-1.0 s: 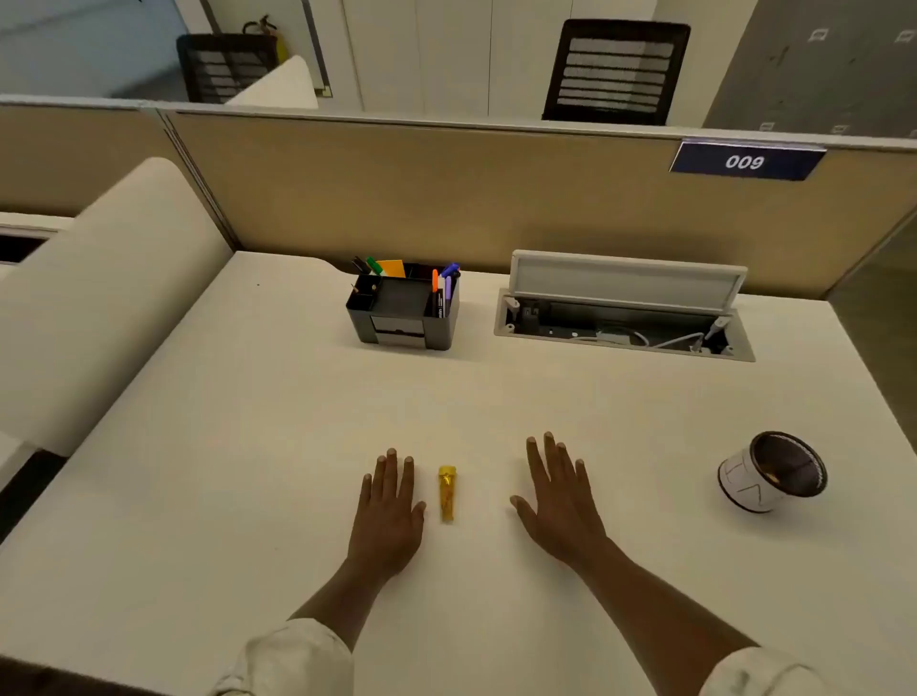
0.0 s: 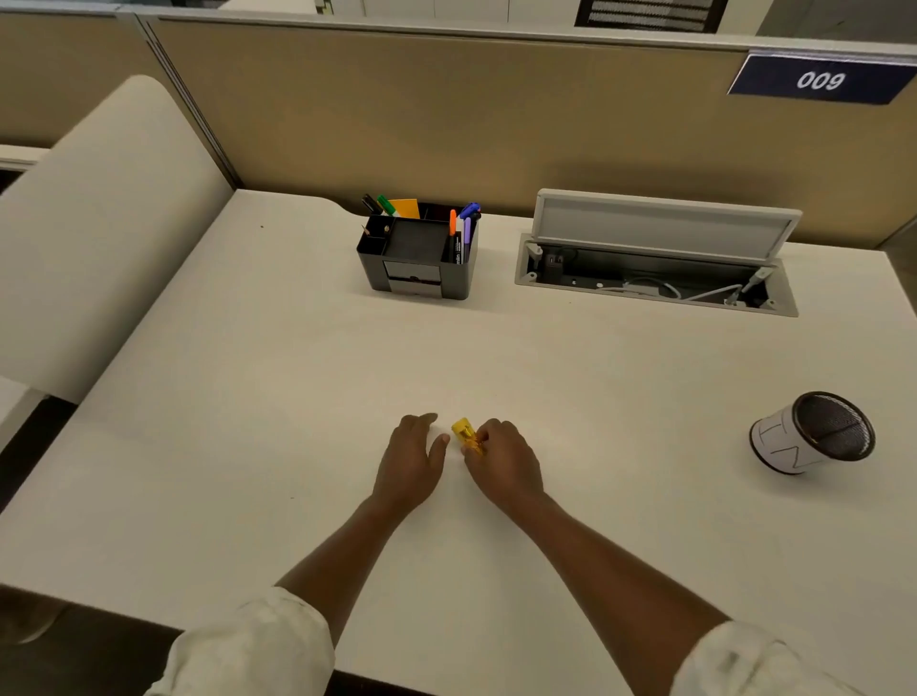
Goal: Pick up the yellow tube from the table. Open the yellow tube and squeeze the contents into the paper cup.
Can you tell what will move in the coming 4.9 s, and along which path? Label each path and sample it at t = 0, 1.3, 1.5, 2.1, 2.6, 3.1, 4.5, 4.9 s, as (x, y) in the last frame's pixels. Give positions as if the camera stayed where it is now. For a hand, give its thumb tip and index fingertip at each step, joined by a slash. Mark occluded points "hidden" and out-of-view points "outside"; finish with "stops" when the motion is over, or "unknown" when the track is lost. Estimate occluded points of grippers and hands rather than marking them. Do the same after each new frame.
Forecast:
yellow tube: (468, 438) (829, 423) (839, 410) (880, 419) (909, 423) (880, 419) (864, 406) (828, 399)
small yellow tube cap: (460, 426) hidden hidden (847, 378) (797, 412) (775, 425) (791, 396) (797, 391)
left hand: (440, 435)/(434, 421) (843, 386)/(836, 396) (860, 380)/(850, 393) (855, 362)/(845, 375) (793, 405)/(806, 412) (769, 416)/(784, 426) (795, 384)/(791, 392) (791, 384)/(792, 383)
right hand: (466, 444)/(479, 442) (846, 405)/(802, 419) (863, 402)/(823, 417) (905, 408)/(862, 415) (910, 425)/outside (882, 423)/(899, 394) (897, 416)/(881, 404) (862, 406)/(847, 394)

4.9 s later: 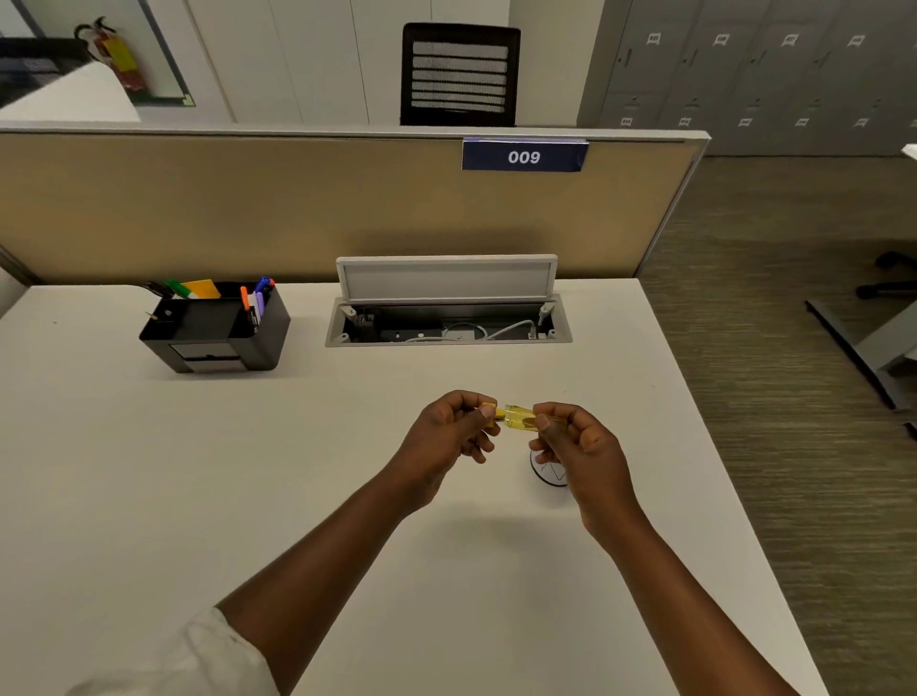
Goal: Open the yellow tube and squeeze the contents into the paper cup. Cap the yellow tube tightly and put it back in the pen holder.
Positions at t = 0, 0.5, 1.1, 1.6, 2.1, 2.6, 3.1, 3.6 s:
yellow tube: (521, 418) (483, 417) (437, 413) (402, 440) (366, 436) (323, 417) (225, 391) (184, 322)
small yellow tube cap: (499, 415) (463, 416) (424, 399) (395, 420) (358, 412) (315, 397) (222, 375) (185, 310)
left hand: (485, 410)/(494, 409) (451, 409)/(461, 415) (418, 405)/(431, 386) (384, 402)/(399, 398) (350, 395)/(368, 393) (316, 417)/(334, 421) (227, 400)/(230, 393) (181, 337)/(182, 335)
right hand: (541, 420)/(534, 410) (490, 424)/(489, 406) (449, 424)/(443, 428) (406, 428)/(380, 450) (374, 424)/(344, 446) (334, 416)/(310, 440) (236, 459)/(270, 404) (224, 529)/(279, 473)

